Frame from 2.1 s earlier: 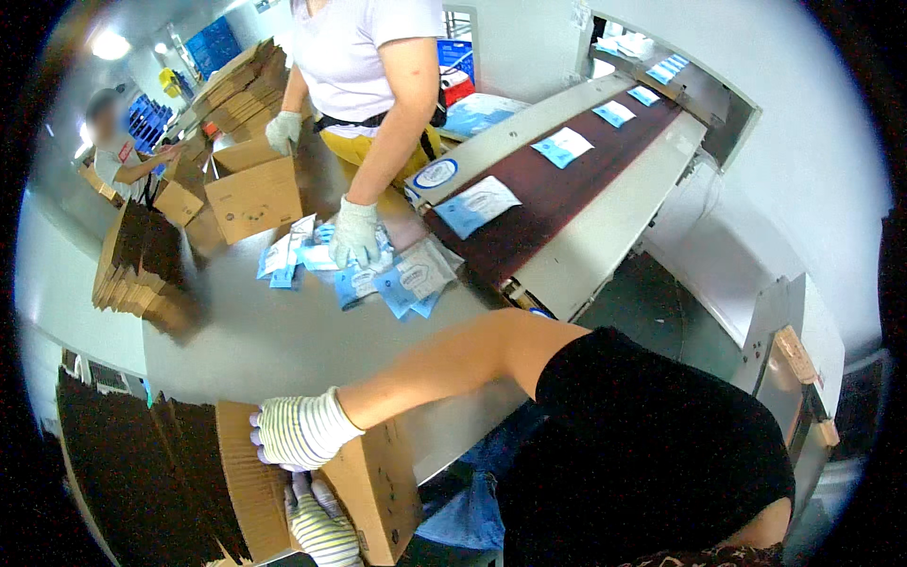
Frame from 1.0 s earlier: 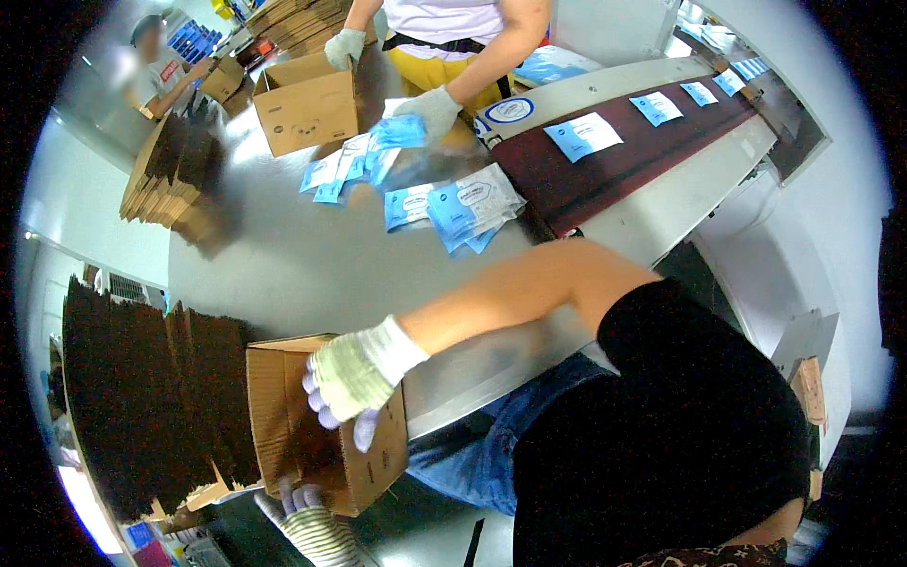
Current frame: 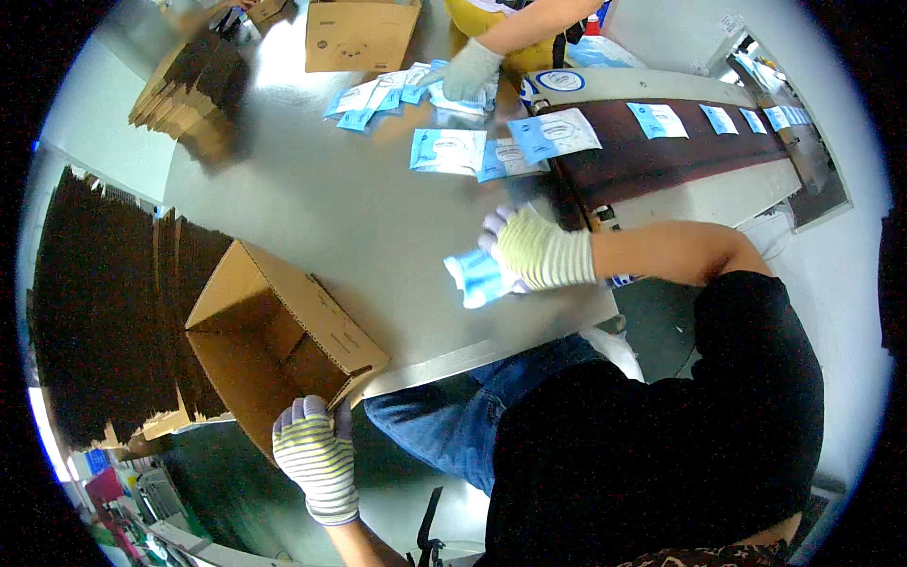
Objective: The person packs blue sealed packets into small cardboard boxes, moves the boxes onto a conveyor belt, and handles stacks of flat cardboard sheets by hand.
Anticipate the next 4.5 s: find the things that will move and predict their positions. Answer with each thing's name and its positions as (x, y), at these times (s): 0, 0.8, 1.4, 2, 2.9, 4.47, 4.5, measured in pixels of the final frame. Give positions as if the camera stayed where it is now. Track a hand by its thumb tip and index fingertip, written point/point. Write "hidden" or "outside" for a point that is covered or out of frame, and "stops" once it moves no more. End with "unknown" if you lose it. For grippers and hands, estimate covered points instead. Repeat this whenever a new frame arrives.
small cardboard box: (281, 344) (272, 358) (281, 382) (286, 373) stops
bunch of blue and white packets: (482, 274) (246, 402) (347, 385) stops
bunch of blue and white packets: hidden (530, 155) (530, 155) (530, 155) (479, 253) (461, 277) (459, 256)
left hand: (340, 406)/(322, 414) (374, 402)/(356, 415) (378, 406)/(365, 426) (381, 407)/(371, 427) (389, 411)/(370, 420) (381, 403)/(367, 415) (384, 401)/(368, 413)
right hand: (516, 289)/(491, 243) (294, 403)/(271, 369) (367, 344)/(318, 314) (525, 134)/(502, 123) (504, 249)/(481, 252) (507, 287)/(484, 241) (508, 271)/(492, 227)

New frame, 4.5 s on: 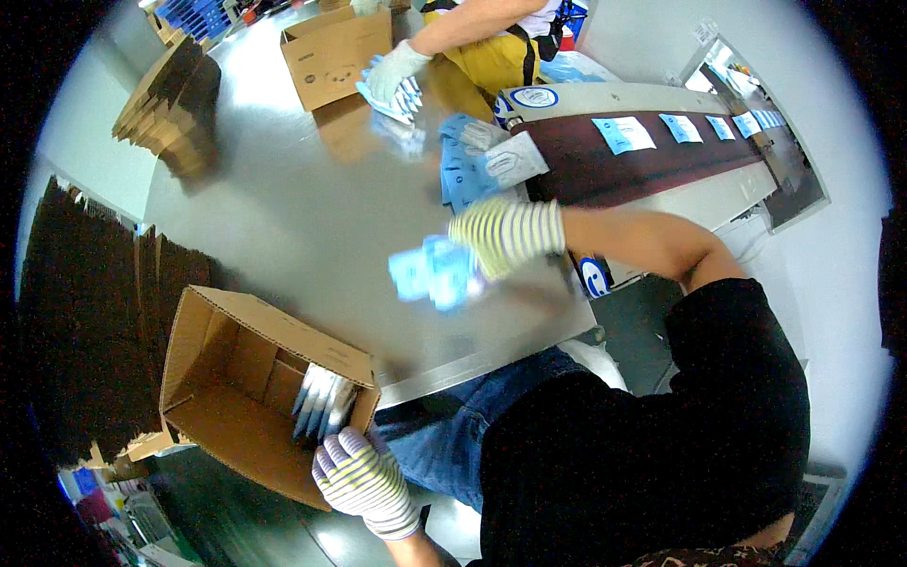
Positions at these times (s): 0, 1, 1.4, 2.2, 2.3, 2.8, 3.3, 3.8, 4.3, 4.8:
small cardboard box: (265, 390) (306, 365) (290, 374) (285, 388) (287, 389) (285, 382) (322, 406) (311, 333) (262, 118) (235, 41)
bunch of blue and white packets: (437, 274) (267, 392) (283, 374) (283, 374) (283, 374) (283, 374) hidden hidden hidden hidden
bunch of blue and white packets: (485, 173) (485, 173) (485, 173) (460, 256) (463, 286) (471, 191) (237, 334) (248, 347) (248, 347) hidden
left hand: (366, 421)/(350, 433) (405, 418)/(398, 421) (393, 416)/(383, 428) (385, 428)/(369, 429) (385, 431)/(370, 430) (381, 432)/(369, 432) (396, 421)/(386, 423) (367, 432)/(359, 430) (89, 416)/(63, 397) unknown
right hand: (487, 288)/(469, 244) (287, 373)/(269, 356) (325, 180)/(304, 160) (481, 263)/(467, 240) (492, 309)/(459, 265) (491, 201)/(487, 170) (288, 340)/(234, 298) (329, 437)/(308, 384) (255, 144)/(240, 109) (390, 338)/(370, 315)

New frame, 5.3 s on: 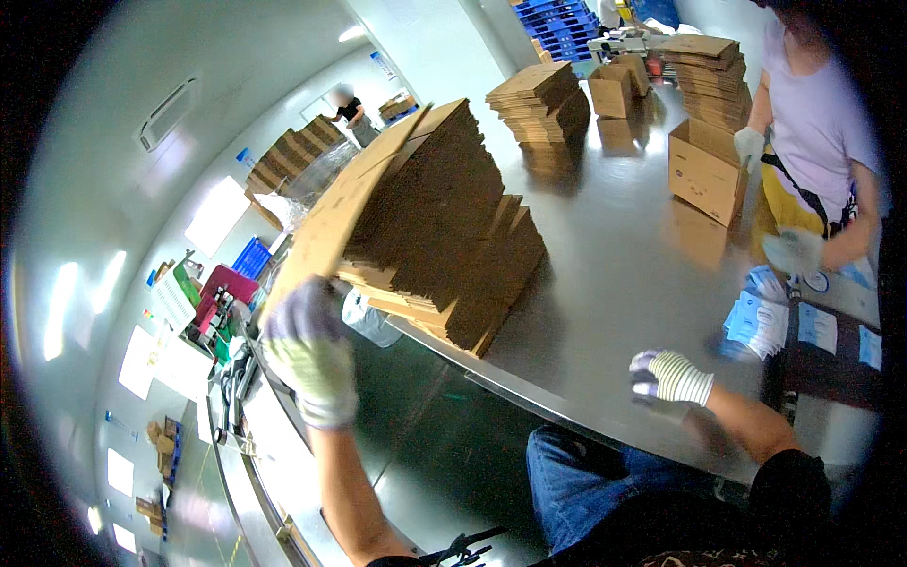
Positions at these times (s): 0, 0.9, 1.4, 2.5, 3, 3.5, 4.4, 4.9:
small cardboard box, folded from a flat sheet: (340, 206) (589, 365) (617, 357) (599, 362) (538, 330) (588, 344) (573, 323) (581, 326)
left hand: (323, 307)/(313, 282) (471, 365)/(451, 352) (585, 394)/(600, 382) (568, 331)/(580, 324) (479, 379)/(467, 360) (543, 415)/(541, 400) (571, 387)/(555, 382) (586, 375)/(553, 382)
right hand: (636, 391)/(635, 368) (706, 290)/(693, 297) (678, 315)/(669, 272) (631, 348)/(631, 333) (646, 344)/(658, 301) (574, 370)/(588, 339) (606, 364)/(611, 339) (613, 394)/(617, 375)

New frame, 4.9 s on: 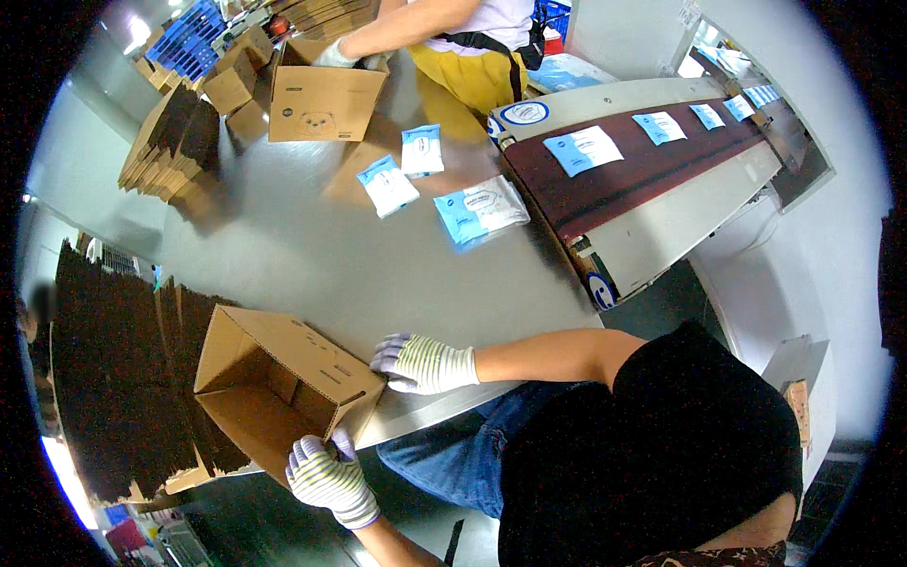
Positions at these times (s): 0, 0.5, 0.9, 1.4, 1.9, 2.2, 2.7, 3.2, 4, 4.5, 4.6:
bunch of blue and white packets: hidden hidden hidden hidden (479, 209) (479, 209) (479, 209) (479, 209) (479, 209) (472, 244) (460, 295)
left hand: (339, 421)/(322, 450) (336, 422)/(321, 450) (335, 422)/(324, 449) (337, 422)/(326, 449) (337, 423)/(326, 450) (337, 424)/(323, 449) (338, 421)/(325, 451) (334, 424)/(321, 445) (320, 454)/(309, 434) (324, 445)/(315, 438) (328, 445)/(320, 436)
right hand: (393, 385)/(379, 367) (421, 385)/(413, 381) (420, 386)/(413, 378) (420, 385)/(413, 376) (419, 384)/(411, 376) (418, 385)/(411, 377) (417, 385)/(411, 378) (419, 386)/(410, 377) (459, 190)/(453, 178) (488, 257)/(469, 222) (493, 304)/(462, 261)

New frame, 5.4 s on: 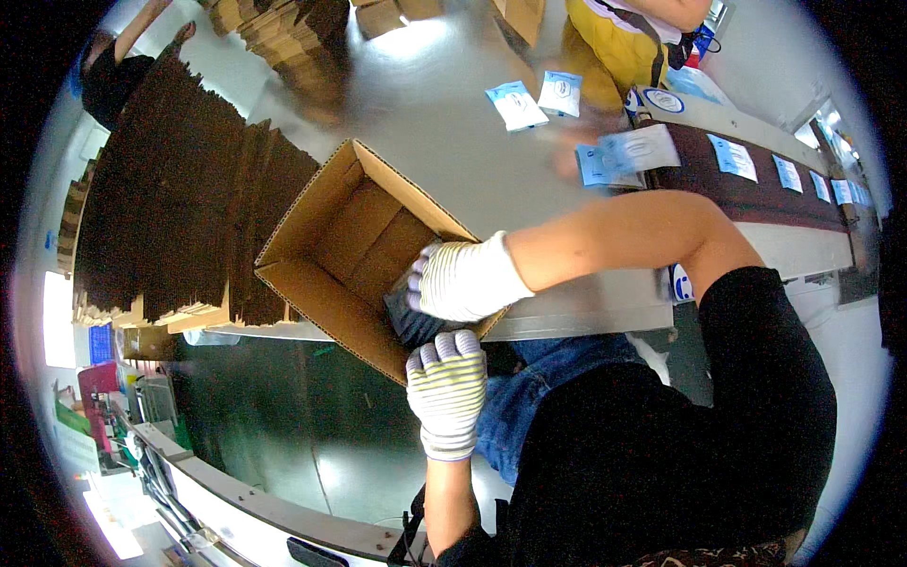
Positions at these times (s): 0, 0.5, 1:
left hand: (468, 342)/(461, 345) (442, 347)/(434, 349) (428, 340)/(423, 341)
right hand: (435, 313)/(416, 300) (499, 269)/(495, 234) (491, 280)/(486, 247)

